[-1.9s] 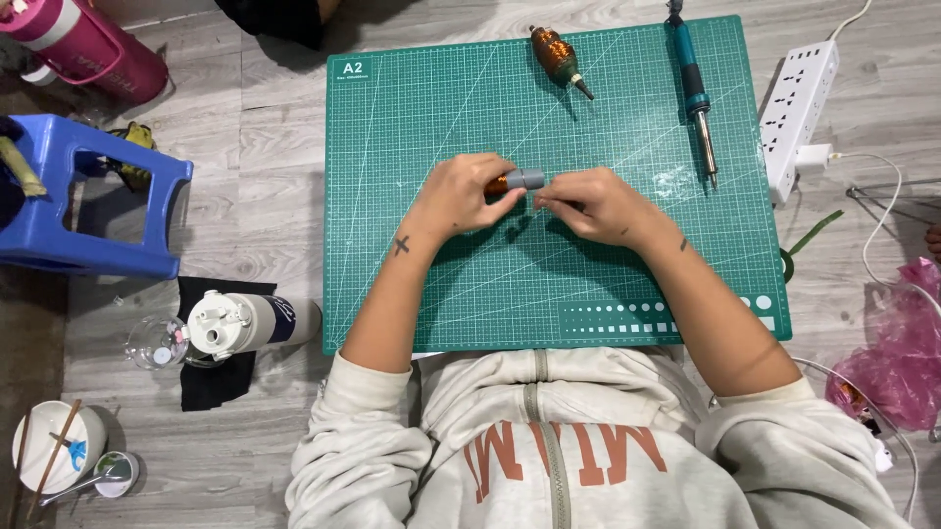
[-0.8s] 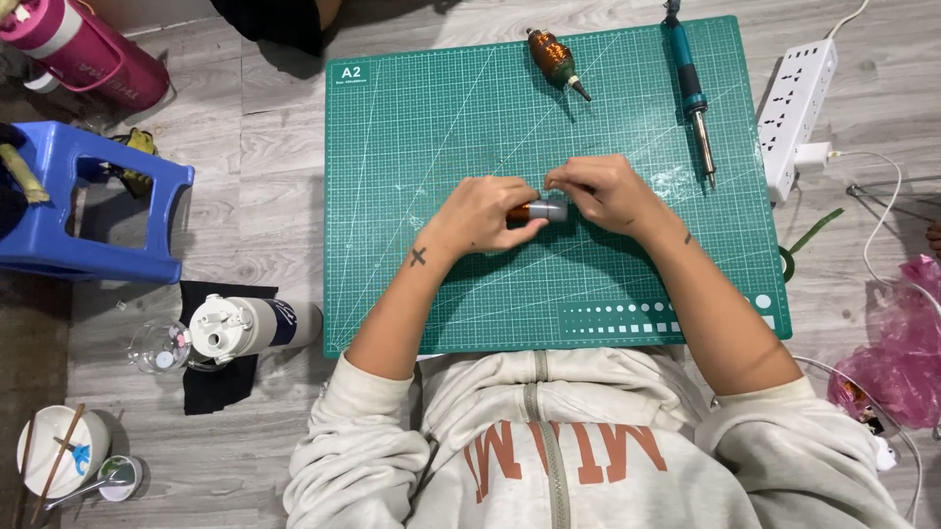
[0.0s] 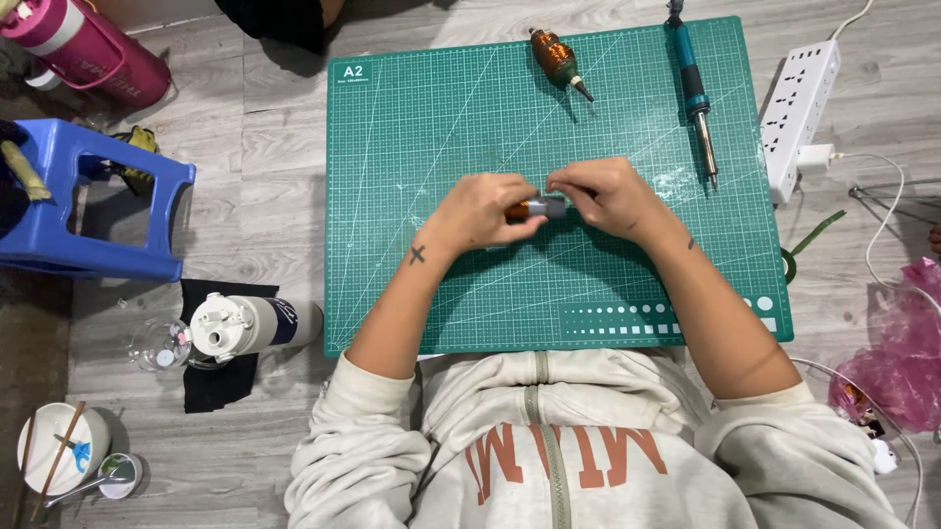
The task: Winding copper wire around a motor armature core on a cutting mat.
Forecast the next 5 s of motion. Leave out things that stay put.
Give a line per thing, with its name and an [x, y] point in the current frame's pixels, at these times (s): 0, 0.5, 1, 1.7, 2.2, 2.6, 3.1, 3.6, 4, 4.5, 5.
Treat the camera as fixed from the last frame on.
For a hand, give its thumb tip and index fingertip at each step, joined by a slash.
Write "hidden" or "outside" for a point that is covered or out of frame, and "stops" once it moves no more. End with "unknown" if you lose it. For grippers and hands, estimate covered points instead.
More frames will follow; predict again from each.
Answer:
gray tube with copper coil: [529, 209] [508, 181] [514, 180] [521, 175] [513, 175] [509, 177] [505, 172] [502, 167] [516, 190] [532, 199] [506, 176]
left hand: [542, 213]/[535, 197] [519, 186]/[513, 168] [524, 189]/[519, 170] [538, 182]/[536, 158] [524, 184]/[524, 160] [520, 187]/[520, 163] [521, 181]/[520, 159] [513, 176]/[511, 155] [524, 203]/[524, 187] [542, 216]/[534, 188] [518, 187]/[502, 168]
right hand: [557, 178]/[550, 189] [544, 204]/[534, 216] [544, 206]/[535, 217] [546, 195]/[538, 202] [570, 150]/[635, 22] outside/[340, 520] [559, 139]/[535, 89] [540, 195]/[533, 194] [547, 182]/[545, 191] [552, 180]/[541, 189] [541, 197]/[539, 206]

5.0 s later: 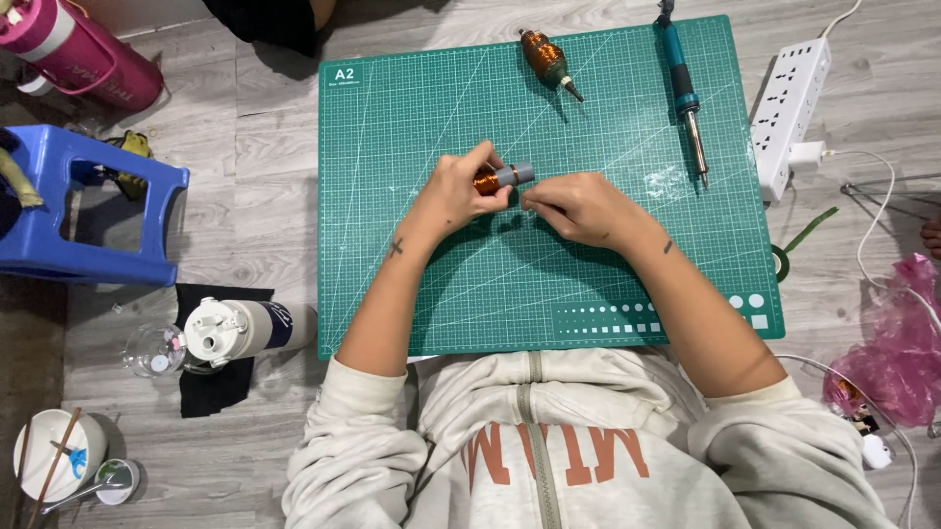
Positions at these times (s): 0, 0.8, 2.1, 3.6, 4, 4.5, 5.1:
gray tube with copper coil: [500, 178] [496, 178] [514, 202] [516, 214] [498, 190] [496, 184] [501, 176]
left hand: [512, 189]/[496, 170] [507, 190]/[491, 167] [521, 215]/[515, 191] [523, 228]/[524, 204] [504, 202]/[500, 182] [501, 195]/[495, 173] [510, 190]/[511, 170]
right hand: [534, 199]/[533, 207] [529, 201]/[528, 209] [542, 180]/[539, 185] [538, 185]/[524, 193] [533, 192]/[521, 205] [529, 214]/[522, 225] [526, 208]/[521, 209]

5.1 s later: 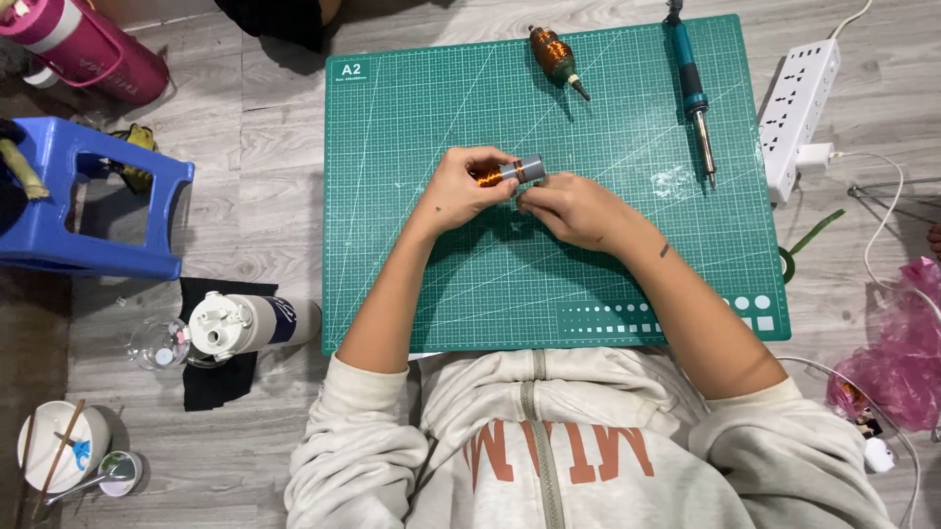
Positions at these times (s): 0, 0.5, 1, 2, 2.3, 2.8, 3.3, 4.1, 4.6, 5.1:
gray tube with copper coil: [506, 173] [501, 171] [501, 168] [509, 187] [506, 193] [504, 174] [509, 187] [504, 196] [489, 188] [428, 147]
copper-wound green armature with shaft: [554, 57] [554, 57] [554, 57] [554, 57] [554, 57] [554, 57] [554, 57] [554, 57] [562, 83] [571, 83]
left hand: [516, 187]/[517, 167] [512, 184]/[511, 163] [513, 181]/[514, 160] [520, 202]/[513, 175] [513, 208]/[507, 184] [511, 185]/[506, 161] [510, 201]/[505, 180] [513, 212]/[522, 187] [497, 204]/[508, 179] [436, 157]/[435, 134]
right hand: [531, 205]/[526, 207] [587, 453]/[507, 428] [594, 165]/[549, 129] [538, 204]/[535, 206] [532, 190]/[525, 201] [524, 197]/[517, 196] [531, 200]/[529, 196] [543, 170]/[523, 161] [605, 77]/[551, 65] [598, 98]/[579, 64]

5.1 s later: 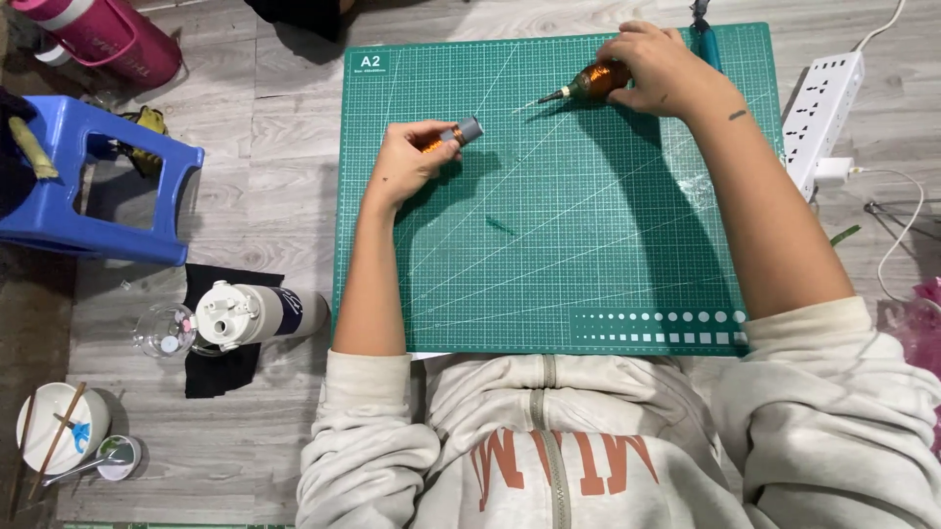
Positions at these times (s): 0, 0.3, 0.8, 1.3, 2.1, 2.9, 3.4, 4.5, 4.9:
gray tube with copper coil: [448, 138] [432, 124] [376, 91] [202, 98] [411, 139] [514, 219] [510, 208] [507, 193] [525, 216]
copper-wound green armature with shaft: [598, 81] [604, 86] [623, 102] [635, 98] [662, 133] stops
left hand: [456, 149]/[456, 125] [441, 129]/[443, 110] [377, 97]/[376, 74] [202, 100]/[201, 88] [432, 162]/[437, 109] [524, 234]/[515, 210] [517, 221]/[509, 197] [515, 207]/[510, 183] [530, 233]/[532, 207]
right hand: [622, 97]/[605, 61] [615, 104]/[606, 59] [632, 115]/[624, 74] [646, 118]/[638, 79] [554, 145]/[541, 67] [546, 200]/[547, 205] [546, 238]/[529, 243] [540, 229]/[524, 235] [553, 194]/[545, 205]

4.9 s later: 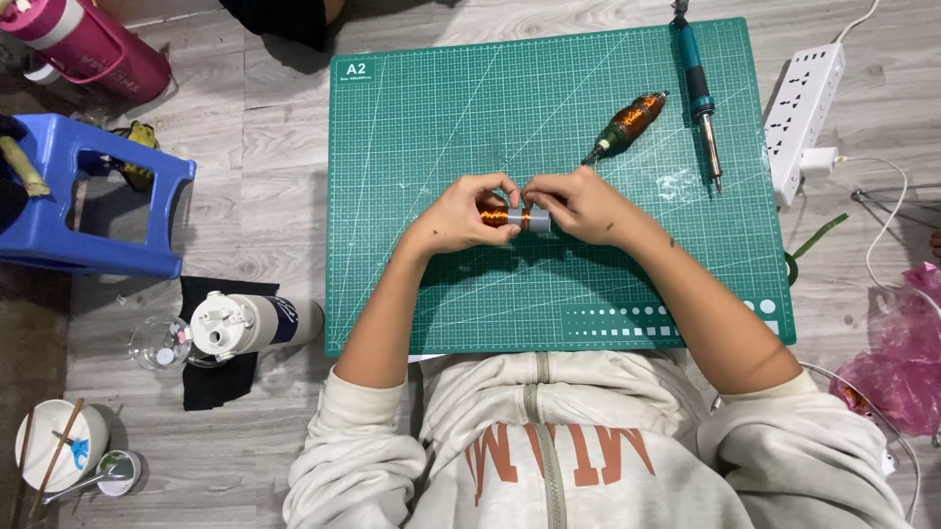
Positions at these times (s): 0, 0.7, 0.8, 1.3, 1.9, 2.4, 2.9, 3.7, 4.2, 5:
gray tube with copper coil: [510, 216] [506, 203] [514, 215] [502, 185] [471, 159] [302, 116] [117, 170] [488, 176] [498, 187] [500, 185]
copper-wound green armature with shaft: [629, 125] [629, 125] [629, 125] [629, 125] [613, 136] [623, 125] [632, 119] [647, 135] stops
left hand: [516, 233]/[517, 207] [517, 218]/[505, 195] [516, 230]/[518, 206] [512, 196]/[514, 172] [477, 169]/[481, 146] [306, 113]/[302, 105] [129, 168]/[124, 160] [503, 188]/[496, 163] [506, 201]/[498, 178] [510, 198]/[498, 176]
right hand: [537, 193]/[529, 204] [535, 192]/[537, 202] [537, 187]/[535, 197] [548, 184]/[539, 195] [628, 149]/[613, 112] [636, 139]/[631, 102] [648, 135]/[641, 94] [514, 192]/[513, 217] [535, 188]/[532, 192] [532, 198]/[537, 205]

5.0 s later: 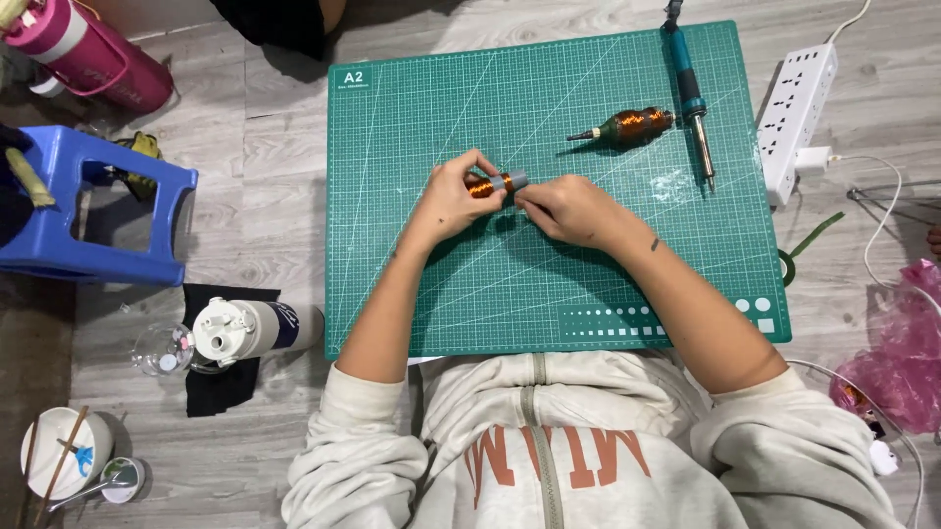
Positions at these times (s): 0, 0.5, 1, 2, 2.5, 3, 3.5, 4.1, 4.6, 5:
gray tube with copper coil: [496, 185] [515, 215] [494, 174] [494, 176] [520, 220] [494, 183] [523, 213] [521, 213] [523, 217] [503, 173]
left hand: [505, 198]/[493, 176] [518, 228]/[519, 205] [506, 184]/[495, 164] [505, 187]/[486, 167] [522, 234]/[521, 208] [504, 191]/[488, 175] [530, 224]/[523, 204] [527, 223]/[521, 201] [528, 231]/[519, 206] [511, 187]/[494, 165]
right hand: [527, 198]/[532, 205] [539, 193]/[529, 184] [525, 199]/[516, 204] [522, 206]/[526, 211] [538, 182]/[529, 194] [526, 199]/[520, 207] [541, 171]/[527, 180] [540, 170]/[529, 180] [535, 173]/[523, 184] [529, 192]/[531, 199]

